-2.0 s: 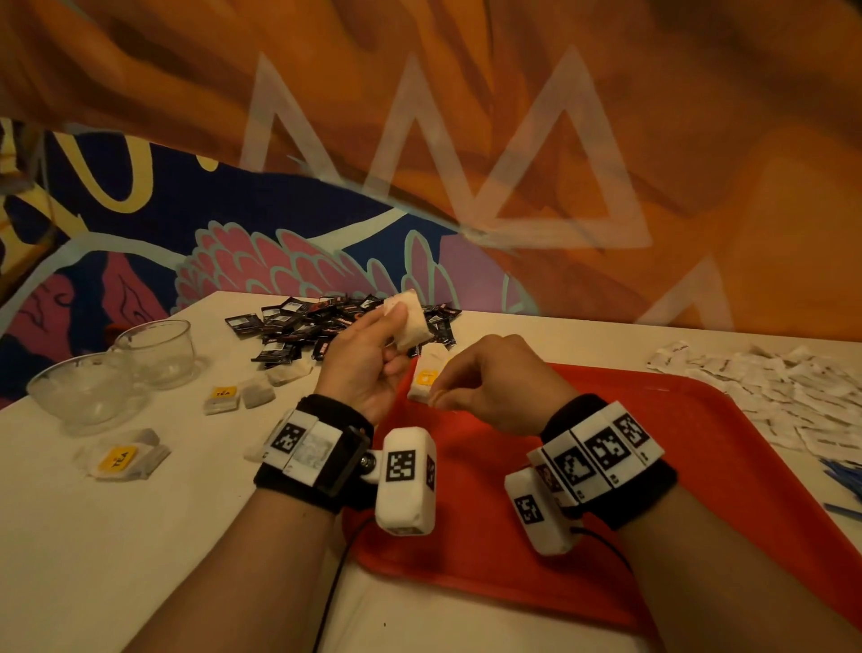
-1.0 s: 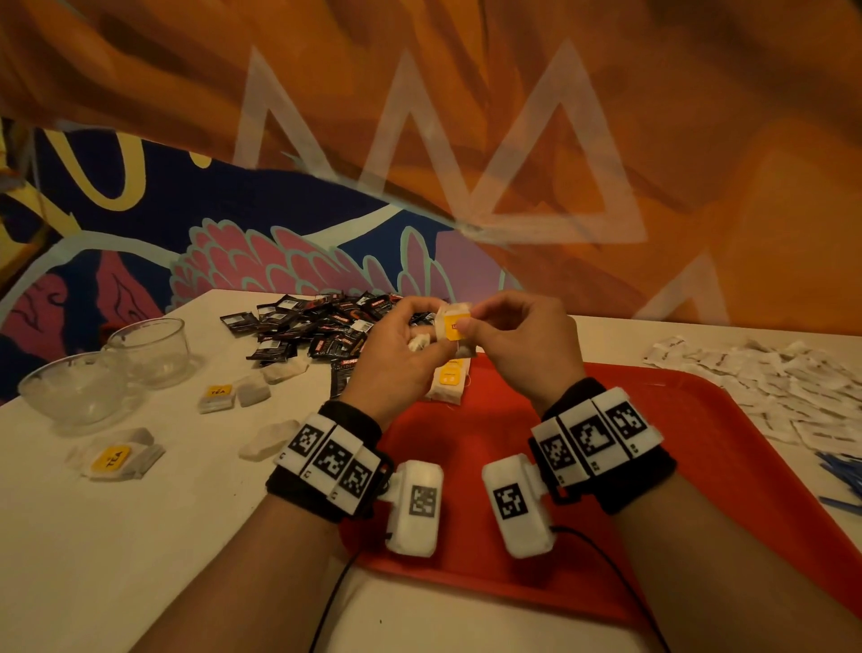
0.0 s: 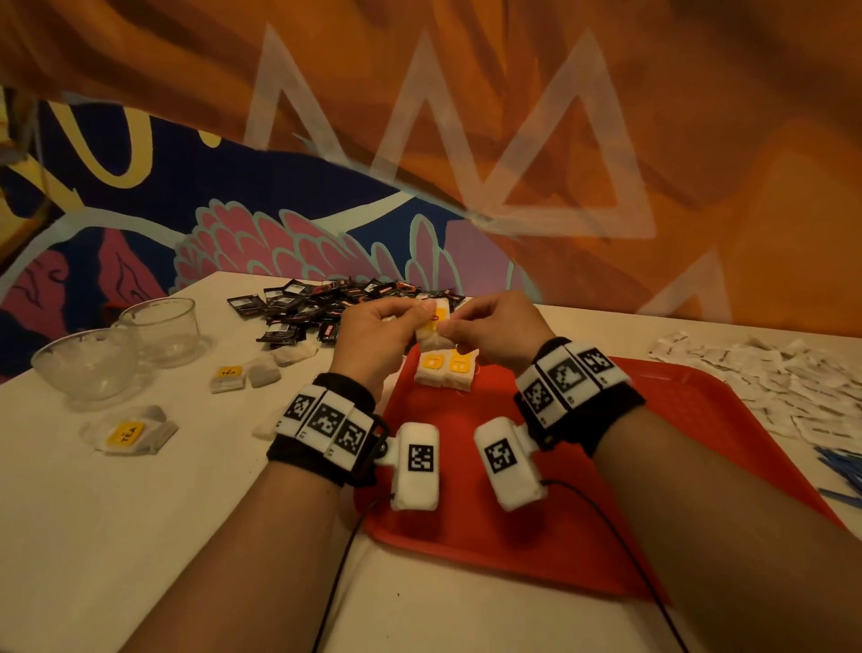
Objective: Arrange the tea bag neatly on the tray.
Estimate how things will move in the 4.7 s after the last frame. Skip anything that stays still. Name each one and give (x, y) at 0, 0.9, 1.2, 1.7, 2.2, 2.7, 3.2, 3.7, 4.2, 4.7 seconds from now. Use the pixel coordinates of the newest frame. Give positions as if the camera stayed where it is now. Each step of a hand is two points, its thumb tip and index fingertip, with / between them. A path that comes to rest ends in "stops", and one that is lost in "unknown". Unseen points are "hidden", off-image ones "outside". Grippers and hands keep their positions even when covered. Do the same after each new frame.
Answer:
tea bag with yellow tag: (434, 320) (426, 375) (428, 381) stops
tea bag with yellow tag: hidden hidden hidden (412, 353) (445, 337) (453, 314) (470, 324) (473, 323) (461, 319) (461, 375)
left hand: (426, 299)/(431, 302) (388, 309)/(389, 310) (381, 301)/(392, 314) (386, 278)/(436, 323) (432, 291)/(451, 327) (437, 304)/(442, 304) (458, 311)/(463, 309) (455, 313)/(458, 313) (451, 308)/(455, 304) (413, 301)/(415, 304)
right hand: (437, 322)/(443, 329) (437, 371)/(457, 358) (434, 366)/(465, 355) (424, 349)/(420, 331) (460, 320)/(465, 326) (469, 347)/(470, 315) (457, 332)/(466, 323) (471, 318)/(474, 306) (454, 335)/(458, 332) (460, 380)/(470, 388)

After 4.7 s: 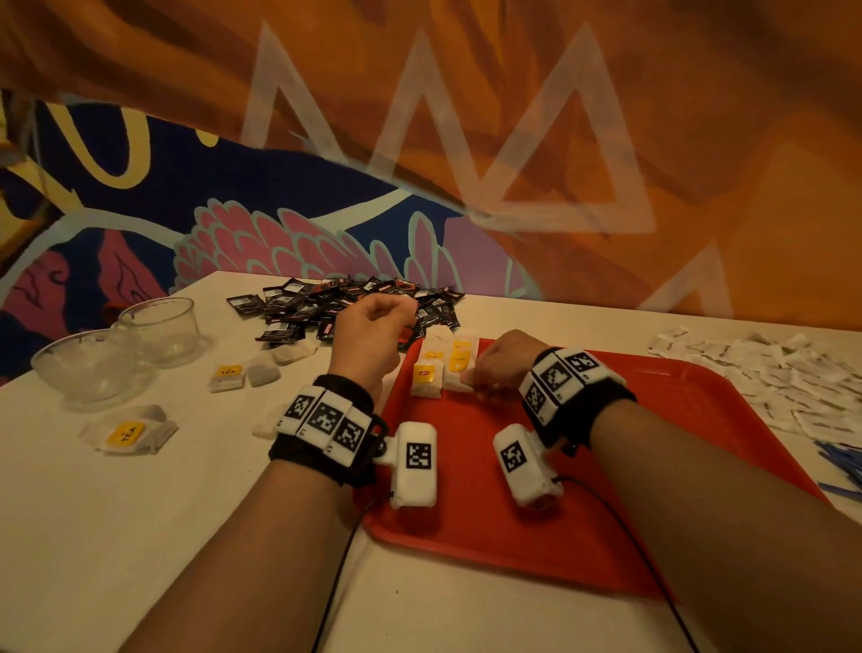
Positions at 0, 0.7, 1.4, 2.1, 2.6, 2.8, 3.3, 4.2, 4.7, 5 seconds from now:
plain white tea bag: hidden hidden hidden (465, 328) (442, 343) (432, 367) (420, 389) stops
left hand: (410, 299)/(413, 302) (372, 281)/(415, 310) (403, 273)/(455, 319) (458, 319)/(458, 318) (423, 300)/(425, 298) (392, 293)/(392, 292) (386, 298)/(386, 295) (341, 329)/(338, 310) (272, 423)/(288, 383) (212, 371)/(211, 340)
right hand: (459, 378)/(469, 386) (455, 369)/(476, 368) (441, 370)/(417, 361) (464, 308)/(475, 301) (444, 356)/(451, 362) (437, 387)/(446, 391) (419, 400)/(441, 396) (393, 373)/(407, 370) (355, 397)/(367, 392) (290, 399)/(304, 382)

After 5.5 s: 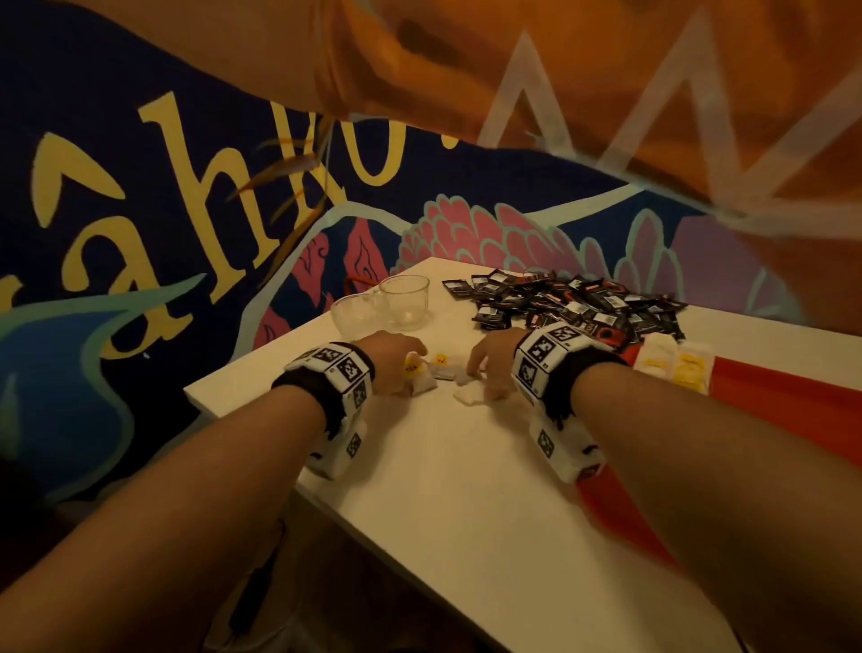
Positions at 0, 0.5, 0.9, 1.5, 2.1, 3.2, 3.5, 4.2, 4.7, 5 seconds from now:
tea bag with yellow TEA tag: (416, 373) hidden hidden hidden hidden (675, 323) (704, 337) (753, 352) (726, 331) (719, 337)
plain white tea bag: (470, 393) (493, 389) (478, 374) (457, 384) (473, 403) hidden hidden hidden hidden hidden
left hand: (417, 392)/(421, 350) (483, 407)/(504, 367) (470, 366)/(481, 370) (489, 356)/(469, 351) (507, 388)/(500, 381) (666, 297)/(678, 296) (694, 290)/(728, 321) (716, 336)/(718, 331) (704, 311)/(711, 318) (699, 322)/(705, 322)
right hand: (483, 390)/(471, 372) (521, 361)/(512, 344) (556, 364)/(550, 354) (547, 389)/(538, 377) (558, 381)/(556, 372) (692, 328)/(697, 361) (698, 333)/(724, 353) (720, 345)/(728, 329) (708, 350)/(720, 343) (702, 353)/(714, 351)

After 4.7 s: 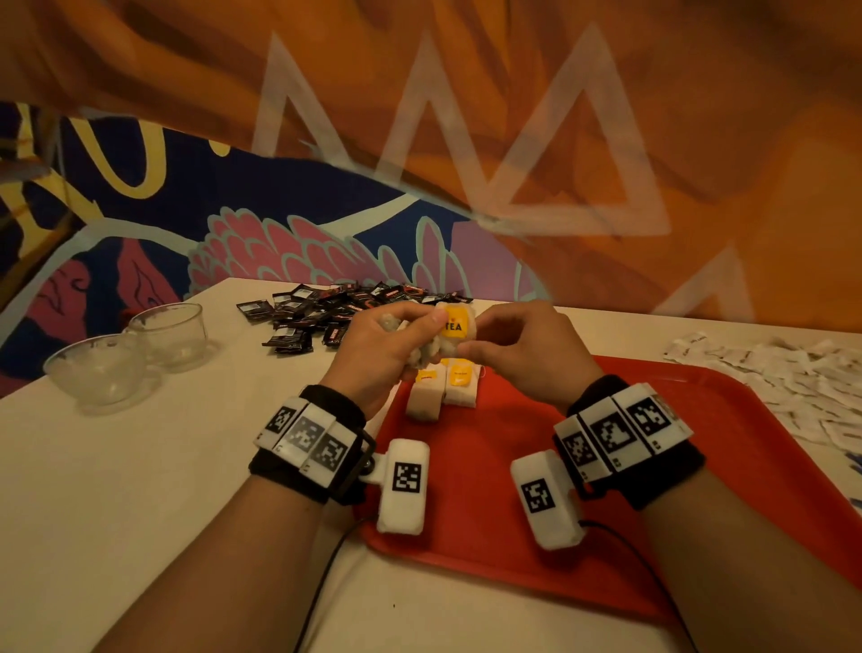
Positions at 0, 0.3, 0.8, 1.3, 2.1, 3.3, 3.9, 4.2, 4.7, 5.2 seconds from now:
tea bag with yellow TEA tag: (455, 327) (453, 332) (460, 383) (455, 399) stops
plain white tea bag: hidden hidden hidden hidden hidden (467, 336) (462, 334) (469, 351) (453, 349) (428, 365)
left hand: (443, 310)/(449, 316) (443, 320)/(448, 319) (406, 306)/(404, 315) (404, 308)/(403, 315) (402, 300)/(419, 332) (433, 336)/(439, 334) (454, 333)/(451, 332) (451, 323)/(453, 323) (441, 318)/(447, 321) (413, 314)/(416, 322)
right hand: (451, 345)/(457, 337) (447, 349)/(456, 345) (463, 390)/(473, 398) (458, 406)/(472, 408) (461, 376)/(469, 367) (483, 312)/(476, 313) (462, 320)/(468, 318) (467, 329)/(467, 320) (445, 348)/(449, 344) (427, 383)/(442, 391)

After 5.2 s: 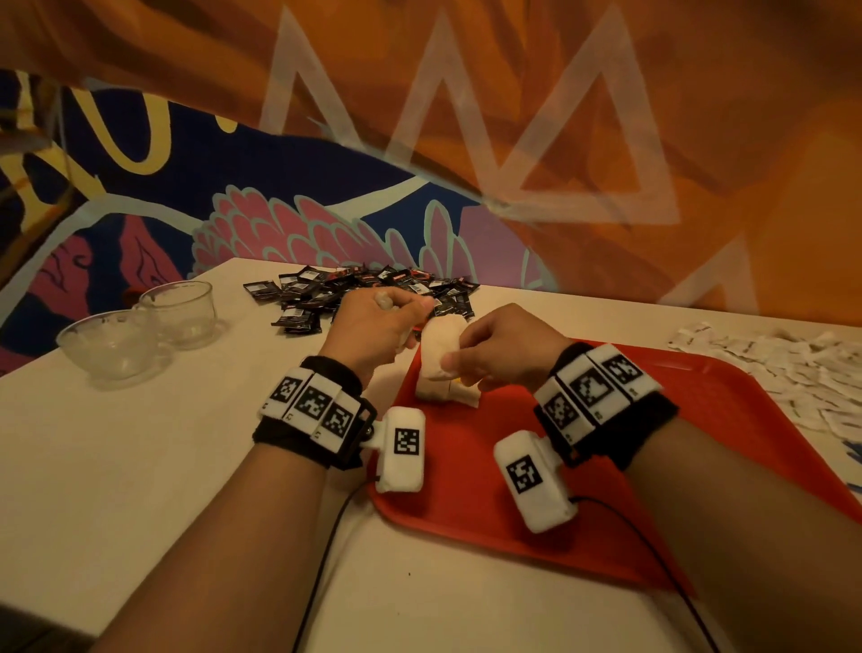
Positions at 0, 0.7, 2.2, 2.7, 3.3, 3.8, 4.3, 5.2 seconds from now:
plain white tea bag: (442, 346) (427, 390) stops
plain greyish tea bag: hidden hidden (476, 297) (477, 308) (469, 326) (474, 325) (470, 347) (458, 334)
left hand: (427, 295)/(430, 304) (396, 297)/(394, 307) (451, 294)/(457, 304) (455, 286)/(455, 287) (458, 302)/(464, 301) (461, 306)/(465, 303) (454, 301)/(457, 303) (449, 306)/(448, 310)
right hand: (440, 364)/(455, 372) (420, 402)/(447, 393) (474, 304)/(491, 286) (473, 307)/(481, 305) (455, 328)/(461, 309) (460, 335)/(464, 334) (457, 330)/(457, 333) (448, 354)/(455, 358)

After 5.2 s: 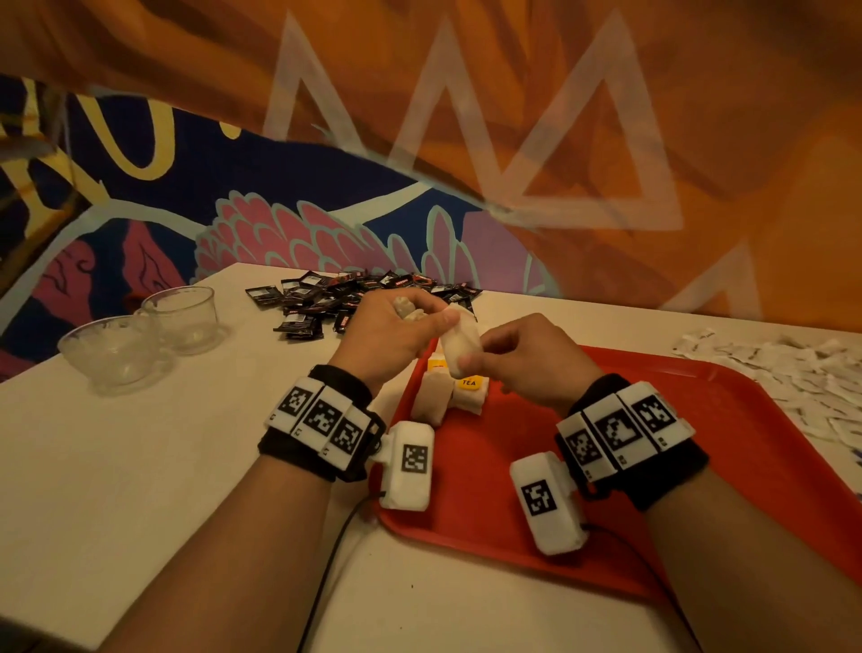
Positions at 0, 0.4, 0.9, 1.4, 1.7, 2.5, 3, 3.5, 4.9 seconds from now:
plain greyish tea bag: (461, 341) (470, 392) (464, 405) (464, 405) (464, 405) (464, 405) (464, 405) (464, 405) hidden
plain white tea bag: hidden hidden hidden hidden hidden (468, 316) (476, 311) (474, 330) (429, 424)
left hand: (452, 313)/(451, 317) (424, 304)/(421, 308) (420, 305)/(416, 308) (418, 302)/(416, 312) (403, 273)/(428, 319) (448, 287)/(461, 318) (462, 316)/(466, 326) (460, 307)/(462, 306) (392, 290)/(400, 300)
right hand: (451, 361)/(458, 365) (473, 409)/(483, 412) (468, 418)/(476, 421) (477, 408)/(482, 414) (460, 362)/(473, 356) (457, 319)/(464, 317) (481, 290)/(481, 287) (473, 294)/(470, 296) (429, 415)/(441, 435)

